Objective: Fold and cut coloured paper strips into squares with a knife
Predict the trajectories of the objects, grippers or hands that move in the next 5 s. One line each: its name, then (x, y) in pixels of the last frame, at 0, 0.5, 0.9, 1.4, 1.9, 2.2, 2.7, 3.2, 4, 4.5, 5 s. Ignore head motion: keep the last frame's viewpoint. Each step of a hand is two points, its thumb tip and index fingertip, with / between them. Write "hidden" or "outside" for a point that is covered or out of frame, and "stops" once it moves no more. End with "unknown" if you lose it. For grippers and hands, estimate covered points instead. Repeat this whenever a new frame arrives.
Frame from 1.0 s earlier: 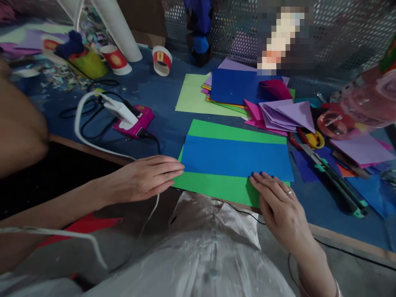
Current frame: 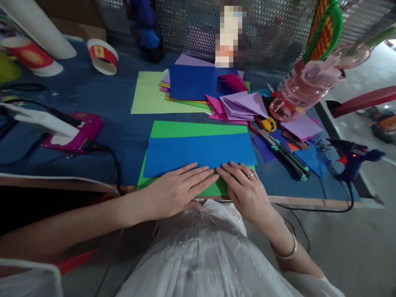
blue paper strip: (200, 154) (201, 153) (200, 153) (204, 149) (201, 151) (197, 152) (196, 155) (192, 161) (199, 159) (196, 153) (197, 152)
green and black utility knife: (286, 157) (286, 157) (286, 157) (279, 148) (279, 155) (277, 157) (277, 156) (274, 154) (277, 157) stops
left hand: (205, 209)/(219, 178) (183, 199)/(195, 173) (144, 201)/(157, 176) (220, 169)/(222, 136) (216, 172)/(225, 129) (215, 171)/(225, 126) (215, 168)/(224, 125) (214, 162)/(221, 129) (219, 159)/(230, 129) (227, 139)/(221, 140) (232, 144)/(219, 138)
right hand: (228, 183)/(215, 170) (232, 180)/(223, 167) (258, 175)/(248, 160) (284, 159)/(288, 146) (283, 167)/(285, 153) (281, 167)/(284, 154) (281, 165)/(282, 152) (278, 163)/(280, 149) (282, 165)/(283, 151) (283, 167)/(282, 152) (285, 168)/(284, 151)

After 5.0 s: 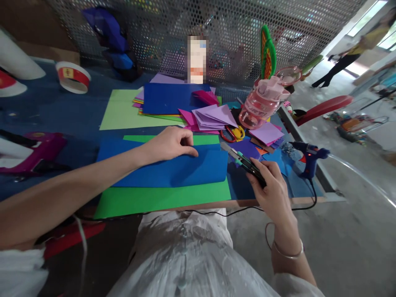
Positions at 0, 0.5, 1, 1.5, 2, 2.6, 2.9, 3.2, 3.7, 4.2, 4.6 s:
blue paper strip: (165, 165) (165, 165) (161, 166) (161, 168) (159, 167) (161, 168) (161, 167) (160, 173) (165, 177) (162, 178) (161, 179)
green and black utility knife: (246, 163) (245, 179) (241, 177) (241, 178) (240, 181) (240, 185) (241, 184) (242, 189) (245, 207) (243, 213) (238, 211)
left hand: (199, 154)/(187, 150) (198, 148)/(191, 147) (196, 154)/(211, 153) (206, 175)/(220, 168) (205, 176)/(220, 169) (205, 177)/(220, 172) (206, 176)/(220, 172) (207, 180)/(221, 174) (210, 190)/(225, 184) stops
right hand: (250, 173)/(248, 157) (252, 184)/(245, 170) (251, 182)/(242, 170) (252, 186)/(238, 171) (251, 191)/(236, 179) (254, 191)/(235, 180) (253, 191)/(236, 182) (253, 199)/(237, 186) (252, 223)/(240, 201) (251, 227)/(237, 207) (248, 227)/(234, 209)

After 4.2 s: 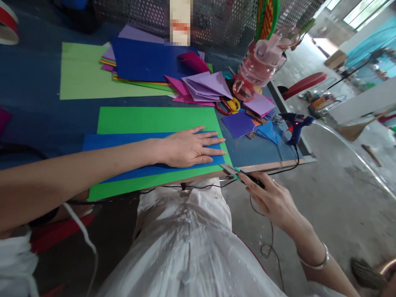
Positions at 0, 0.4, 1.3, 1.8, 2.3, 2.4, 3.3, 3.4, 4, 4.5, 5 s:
blue paper strip: (158, 153) (158, 153) (159, 153) (159, 152) (158, 152) (158, 152) (160, 154) (160, 154) (161, 155) (178, 149) (173, 153)
green and black utility knife: (243, 176) (239, 175) (231, 177) (227, 178) (221, 178) (221, 178) (213, 182) (212, 182) (205, 184) (220, 172) (218, 171)
left hand: (212, 160)/(224, 155) (212, 160)/(224, 154) (212, 160)/(224, 153) (212, 160)/(225, 152) (212, 159)/(225, 153) (212, 160)/(225, 153) (212, 161)/(226, 153) (212, 161)/(226, 153) (213, 161)/(226, 152) (225, 146)/(234, 135) (199, 156)/(214, 151)
right hand: (251, 186)/(238, 172) (248, 187)/(235, 173) (238, 190)/(226, 176) (237, 191)/(223, 176) (231, 192)/(217, 178) (230, 192)/(215, 177) (223, 195)/(206, 180) (222, 195)/(205, 181) (216, 196)/(201, 181) (229, 185)/(215, 171) (227, 184)/(213, 169)

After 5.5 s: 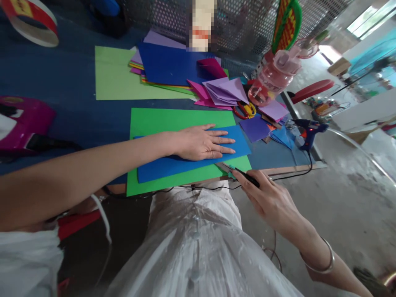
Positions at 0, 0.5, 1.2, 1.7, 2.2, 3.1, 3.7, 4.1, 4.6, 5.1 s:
green and black utility knife: (238, 173) (235, 174) (231, 174) (228, 178) (223, 176) (220, 179) (218, 175) (224, 168) stops
left hand: (222, 157)/(234, 153) (222, 157)/(235, 153) (222, 158)/(235, 153) (223, 158)/(236, 154) (223, 158)/(236, 154) (223, 156)/(237, 151) (224, 153)/(235, 146) (221, 142)/(231, 130) (209, 157)/(222, 148) (209, 157)/(223, 149)
right hand: (250, 187)/(233, 172) (247, 187)/(231, 174) (243, 187)/(226, 174) (238, 190)/(222, 176) (237, 189)/(218, 177) (230, 189)/(213, 178) (231, 186)/(212, 175) (237, 177)/(219, 167) stops

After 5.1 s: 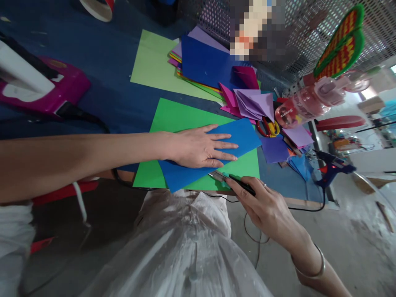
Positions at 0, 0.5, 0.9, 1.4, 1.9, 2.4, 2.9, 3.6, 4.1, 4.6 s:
blue paper strip: (211, 151) (212, 152) (212, 151) (211, 151) (216, 145) stops
green and black utility knife: (233, 182) (232, 187) (229, 187) (224, 185) (230, 177) (230, 177) (229, 179) (224, 181) (220, 181) (218, 185)
left hand: (222, 167)/(237, 162) (222, 167)/(237, 162) (222, 167)/(237, 161) (222, 167)/(237, 161) (227, 156)/(241, 148) (212, 167)/(229, 158) (212, 167)/(229, 158) unknown
right hand: (245, 195)/(228, 181) (245, 197)/(225, 184) (245, 197)/(223, 185) (240, 198)/(220, 186) (243, 187)/(225, 174) (242, 188)/(225, 175) (242, 189)/(226, 177) (237, 192)/(220, 180) (235, 192)/(216, 181) (232, 194)/(214, 183)

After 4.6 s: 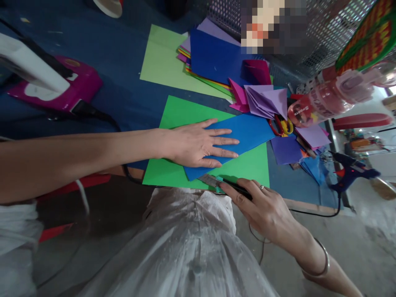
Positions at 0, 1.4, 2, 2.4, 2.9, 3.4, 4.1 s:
blue paper strip: (227, 144) (227, 144) (226, 143) (214, 127) (216, 127) (212, 124) (218, 126)
green and black utility knife: (226, 186) (226, 206) (311, 153) (333, 150) (341, 151) stops
left hand: (220, 166)/(237, 158) (218, 166)/(236, 157) (220, 161)/(229, 115) (188, 134)/(207, 100) (219, 99)/(217, 87) (209, 109)/(205, 96) (215, 92)/(199, 95)
right hand: (240, 194)/(221, 182) (245, 211)/(223, 199) (298, 166)/(300, 152) (288, 159)/(289, 143) (239, 148)/(238, 122) (236, 146)/(240, 116) (252, 129)/(254, 126)

